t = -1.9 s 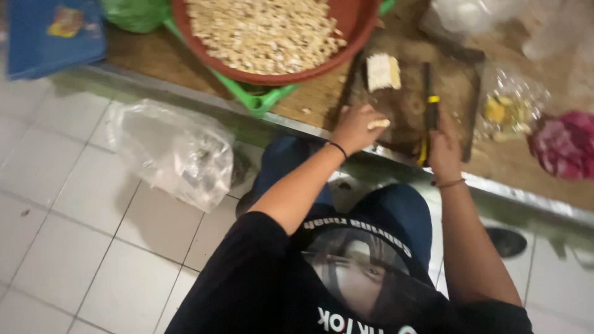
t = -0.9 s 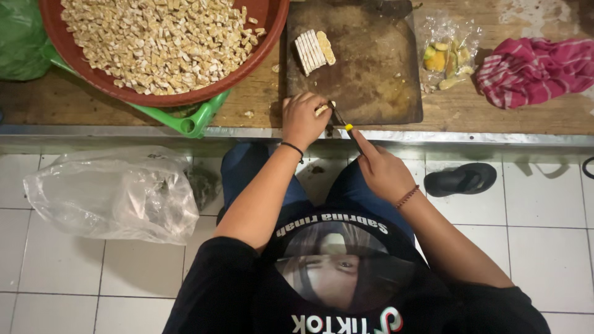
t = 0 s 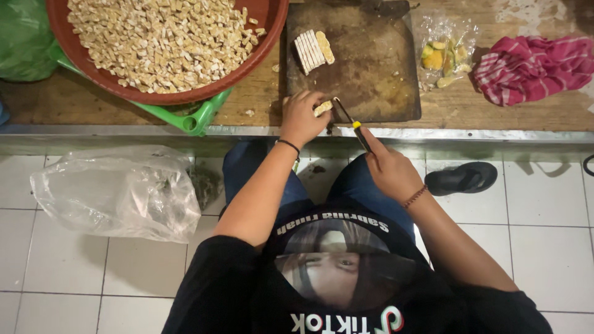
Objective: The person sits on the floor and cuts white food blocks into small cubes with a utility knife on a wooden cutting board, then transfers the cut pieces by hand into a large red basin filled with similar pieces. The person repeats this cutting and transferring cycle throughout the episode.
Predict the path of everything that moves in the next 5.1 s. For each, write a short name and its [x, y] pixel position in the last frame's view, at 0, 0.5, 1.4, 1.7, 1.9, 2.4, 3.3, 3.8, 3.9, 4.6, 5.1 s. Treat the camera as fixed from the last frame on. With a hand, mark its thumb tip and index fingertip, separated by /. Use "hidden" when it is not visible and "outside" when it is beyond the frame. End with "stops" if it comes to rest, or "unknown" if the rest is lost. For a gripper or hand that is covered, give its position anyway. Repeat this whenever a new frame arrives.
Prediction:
black and yellow utility knife: [357, 127] [345, 129] [355, 127] [343, 127] [342, 128] [340, 126] [342, 126] [349, 117] [351, 118] [364, 120] [374, 118]
tempeh slice: [323, 109] [318, 111] [321, 109] [318, 109] [317, 111] [318, 110] [318, 109] [330, 103] [331, 103] [338, 94] [341, 96]
left hand: [328, 111]/[324, 99] [325, 110]/[321, 107] [325, 112]/[321, 98] [322, 109]/[319, 102] [322, 111]/[320, 104] [322, 110]/[320, 102] [324, 109]/[320, 104] [335, 103]/[331, 98] [336, 103]/[332, 97] [341, 95]/[337, 89] [344, 96]/[340, 89]
right hand: [367, 155]/[363, 127] [356, 157]/[351, 127] [365, 155]/[360, 127] [354, 156]/[350, 127] [353, 156]/[348, 127] [351, 153]/[345, 124] [353, 154]/[348, 124] [362, 142]/[355, 115] [365, 144]/[357, 116] [379, 144]/[371, 117] [385, 138]/[381, 112]

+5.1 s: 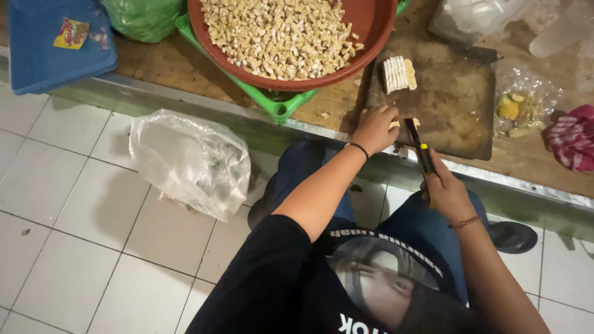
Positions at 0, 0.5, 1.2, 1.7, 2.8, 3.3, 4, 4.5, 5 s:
black and yellow utility knife: [423, 154] [408, 155] [409, 160] [399, 160] [407, 164] [396, 162] [406, 166] [395, 158] [392, 155]
tempeh slice: [394, 125] [382, 133] [369, 139] [370, 142] [375, 139] [374, 141] [376, 135] [370, 136] [372, 137]
left hand: [398, 127]/[396, 119] [385, 136]/[385, 127] [375, 145]/[373, 126] [377, 142]/[376, 136] [378, 142]/[379, 130] [378, 143]/[377, 134] [380, 140]/[379, 126] [373, 140]/[372, 132] [374, 140]/[373, 133]
right hand: [430, 175]/[430, 150] [418, 178]/[416, 153] [418, 183]/[416, 157] [406, 190]/[406, 159] [412, 194]/[413, 163] [400, 192]/[402, 162] [411, 197]/[410, 168] [403, 187]/[403, 157] [401, 184]/[399, 156]

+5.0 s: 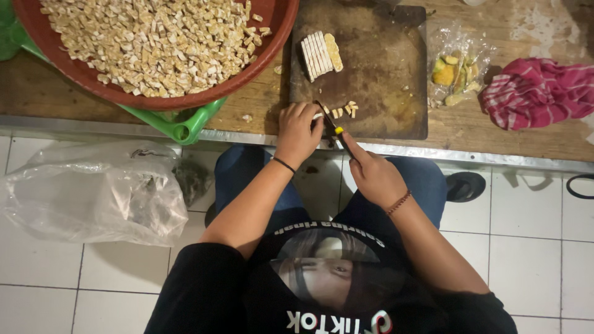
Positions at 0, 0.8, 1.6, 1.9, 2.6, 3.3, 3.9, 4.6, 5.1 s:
black and yellow utility knife: [341, 134] [341, 139] [345, 141] [339, 139] [334, 145] [329, 141] [347, 124] [375, 100] [388, 89]
handful of diced tempeh: [344, 110] [344, 110] [344, 110] [344, 110] [344, 110] [344, 110] [344, 110] [353, 105] [353, 87]
left hand: [320, 118]/[318, 111] [317, 119]/[313, 109] [319, 119]/[313, 103] [313, 118]/[307, 106] [311, 124]/[307, 113] [311, 123]/[307, 114] [310, 113]/[308, 103] [352, 106]/[351, 92] [358, 78]/[355, 74]
right hand: [354, 162]/[347, 133] [354, 169]/[347, 139] [357, 170]/[352, 140] [351, 169]/[347, 139] [348, 176]/[342, 146] [343, 171]/[338, 142] [361, 152]/[356, 122] [379, 126]/[383, 96] [391, 115]/[398, 86]

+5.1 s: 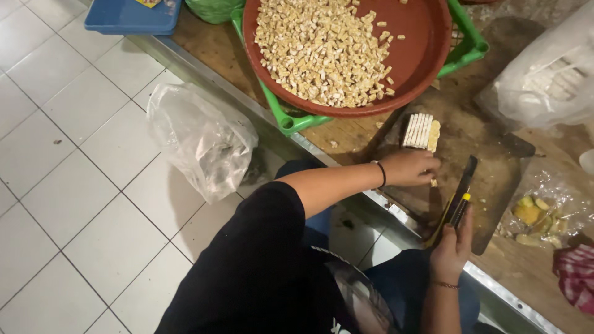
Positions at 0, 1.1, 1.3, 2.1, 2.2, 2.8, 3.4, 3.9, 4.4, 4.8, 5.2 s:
black and yellow utility knife: [459, 202] [456, 202] [451, 206] [437, 201] [438, 201] [435, 203] [436, 203] [425, 198] stops
tempeh slice: [434, 136] [434, 136] [434, 136] [434, 136] [434, 136] [434, 136] [434, 136] [432, 147] [429, 156] [430, 158] [404, 183]
handful of diced tempeh: [429, 173] [317, 1] hidden hidden hidden hidden hidden hidden hidden hidden hidden
left hand: [436, 176]/[435, 171] [317, 4]/outside [341, 30]/[345, 16] [407, 179]/[414, 173] [414, 184]/[420, 180] [339, 65]/[345, 57] [391, 135]/[393, 126] [412, 145]/[408, 126] [405, 148]/[404, 145] [410, 155]/[415, 153] [385, 186]/[395, 174]
right hand: [448, 227]/[470, 206] [445, 224]/[468, 204] [440, 227]/[463, 207] [425, 225]/[449, 205] [426, 224]/[450, 204] [423, 225]/[447, 206] [423, 226]/[447, 206] [413, 219]/[436, 201] [412, 217]/[434, 198] [415, 217]/[438, 197] [418, 218]/[439, 198]

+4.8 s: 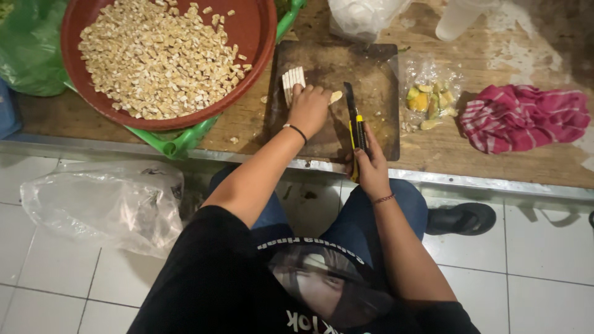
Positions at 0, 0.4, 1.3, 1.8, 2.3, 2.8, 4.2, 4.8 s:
black and yellow utility knife: [356, 128] [357, 128] [351, 169] [352, 167] [358, 176] [351, 170] [346, 171] [343, 167]
tempeh slice: [333, 97] [320, 133] [327, 139] [328, 140] [328, 140] [324, 140] stops
left hand: [324, 103]/[328, 99] [318, 143]/[319, 127] [334, 145]/[333, 138] [337, 149]/[335, 143] [337, 146]/[334, 138] [332, 146]/[331, 139] [330, 148]/[327, 138] [332, 151]/[329, 143]
right hand: [357, 152]/[366, 124] [360, 151]/[367, 124] [357, 199]/[357, 170] [361, 198]/[358, 168] [367, 206]/[363, 176] [358, 202]/[356, 172] [354, 201]/[352, 171] [351, 196]/[350, 168]

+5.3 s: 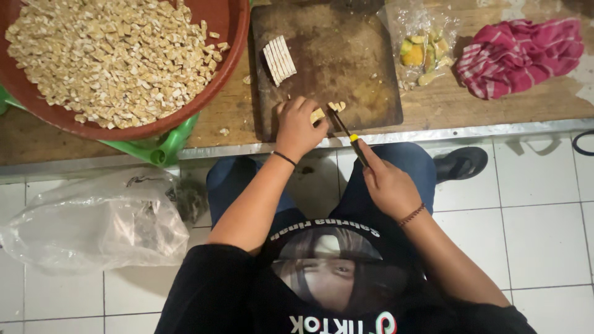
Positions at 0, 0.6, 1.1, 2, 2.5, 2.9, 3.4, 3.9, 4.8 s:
black and yellow utility knife: [355, 140] [341, 142] [341, 143] [344, 139] [340, 138] [340, 141] [337, 138] [341, 138] [337, 142]
right hand: [366, 170]/[361, 141] [353, 173]/[347, 142] [353, 173]/[346, 143] [356, 169]/[352, 139] [353, 168]/[346, 138] [353, 170]/[346, 141] [349, 168]/[342, 137] [355, 169]/[348, 138] [350, 171]/[342, 140]

